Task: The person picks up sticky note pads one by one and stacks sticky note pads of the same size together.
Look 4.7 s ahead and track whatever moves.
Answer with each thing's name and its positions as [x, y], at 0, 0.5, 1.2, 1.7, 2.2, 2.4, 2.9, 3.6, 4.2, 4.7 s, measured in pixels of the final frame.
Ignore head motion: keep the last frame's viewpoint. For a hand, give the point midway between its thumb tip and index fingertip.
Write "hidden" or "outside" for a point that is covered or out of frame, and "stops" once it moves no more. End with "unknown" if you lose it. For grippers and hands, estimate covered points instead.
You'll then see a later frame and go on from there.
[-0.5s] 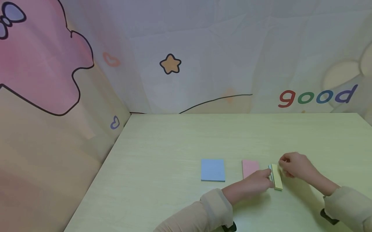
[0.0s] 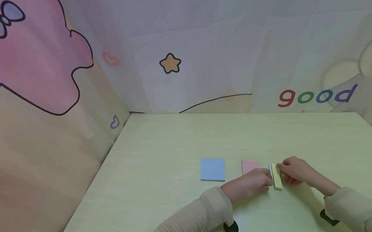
left hand: [270, 176] [268, 172] [268, 170] [268, 169] [269, 169] [269, 168] [269, 166] [268, 166] [268, 170] unknown
right hand: [275, 167] [273, 168] [272, 168] [271, 168] [271, 168] [271, 167] [271, 165] [272, 167] [273, 175] unknown

